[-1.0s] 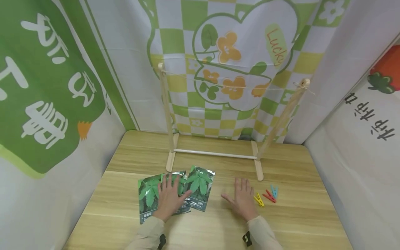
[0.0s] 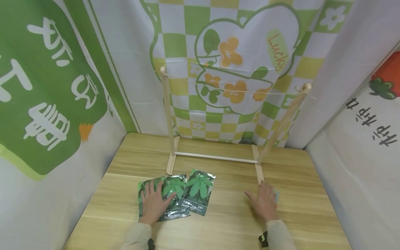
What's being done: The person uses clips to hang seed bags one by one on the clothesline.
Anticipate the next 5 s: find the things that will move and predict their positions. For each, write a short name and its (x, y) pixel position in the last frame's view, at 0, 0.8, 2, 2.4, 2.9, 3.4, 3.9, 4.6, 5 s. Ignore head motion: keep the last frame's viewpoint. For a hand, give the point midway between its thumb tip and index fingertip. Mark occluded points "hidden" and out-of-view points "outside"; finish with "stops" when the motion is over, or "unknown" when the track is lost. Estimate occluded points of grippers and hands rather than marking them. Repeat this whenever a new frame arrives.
blue clothespin: (276, 197) (276, 197) hidden (280, 193) (280, 192) (279, 192) (279, 192) (277, 190) (277, 188)
left hand: (164, 185) (154, 185) (146, 189) (145, 189) (145, 187) (139, 186) (133, 188) (131, 188) (128, 187)
right hand: (248, 184) (264, 185) (269, 189) (270, 190) (269, 190) (268, 190) (268, 191) (267, 188) (269, 184)

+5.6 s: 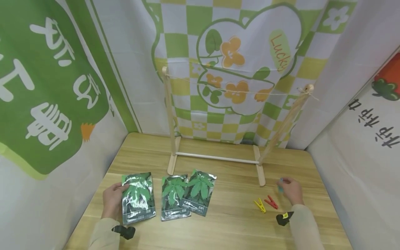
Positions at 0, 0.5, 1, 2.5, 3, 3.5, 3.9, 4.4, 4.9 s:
green seed bag: (138, 197) (138, 194) (142, 187) (149, 167) (149, 161) (152, 153) (156, 145) (163, 137) (171, 128)
blue clothespin: (281, 185) (280, 180) (279, 172) (278, 152) (275, 145) (270, 133) (262, 123) (256, 110) (245, 95)
left hand: (123, 183) (122, 180) (126, 173) (132, 153) (132, 146) (135, 138) (140, 130) (146, 122) (155, 114)
right hand: (272, 178) (272, 172) (272, 164) (272, 147) (269, 139) (263, 130) (257, 120) (251, 107) (241, 93)

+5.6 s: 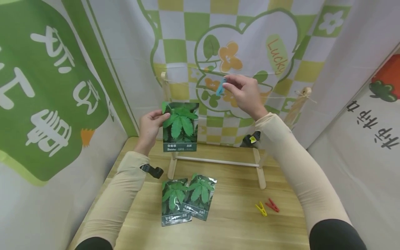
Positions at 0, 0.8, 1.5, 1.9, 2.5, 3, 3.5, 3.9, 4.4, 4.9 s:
green seed bag: (181, 127) (188, 121) (189, 119) (190, 119) (190, 116) stops
blue clothespin: (221, 87) (192, 90) (191, 95) stops
left hand: (165, 113) (172, 108) (173, 107) (172, 107) (168, 103) (166, 102) (167, 106) (165, 114) (162, 124) (165, 133)
right hand: (217, 83) (187, 83) (185, 88) (185, 89) (188, 89) (195, 89) (205, 97) (213, 109) (222, 122) (231, 133)

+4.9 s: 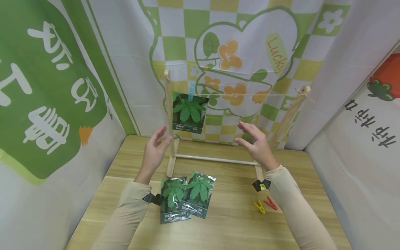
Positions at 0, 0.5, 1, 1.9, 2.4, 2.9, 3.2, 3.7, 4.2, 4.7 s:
left hand: (164, 131) (164, 141) (161, 149) (162, 161) (162, 166) (162, 169) (162, 171) (162, 173) (161, 177) (162, 180)
right hand: (231, 131) (235, 139) (239, 146) (249, 158) (253, 163) (258, 169) (259, 172) (260, 177) (261, 185) (260, 193)

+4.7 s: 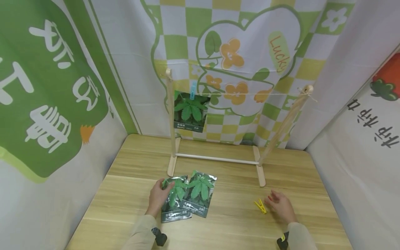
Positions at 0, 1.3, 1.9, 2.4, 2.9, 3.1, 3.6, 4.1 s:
green seed bag: (175, 199) (177, 198) (176, 199) (175, 199) (173, 199) (170, 199) (165, 198) (160, 197)
left hand: (163, 179) (167, 181) (164, 181) (162, 181) (161, 181) (160, 180) (153, 179) (147, 178)

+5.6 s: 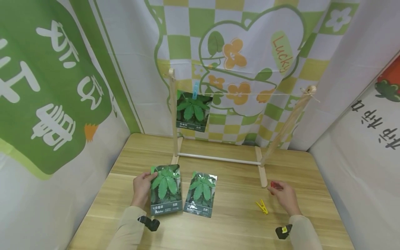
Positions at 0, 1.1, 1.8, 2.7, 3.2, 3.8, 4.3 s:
green seed bag: (166, 190) (168, 184) (170, 179) (173, 174) (174, 167) (178, 161) (184, 154)
red clothespin: (276, 185) (275, 180) (279, 172) (285, 162) (285, 152) (283, 143) (277, 135)
left hand: (151, 171) (153, 166) (155, 162) (158, 156) (158, 150) (162, 143) (168, 138)
right hand: (263, 183) (262, 175) (266, 169) (271, 159) (272, 150) (271, 142) (267, 134)

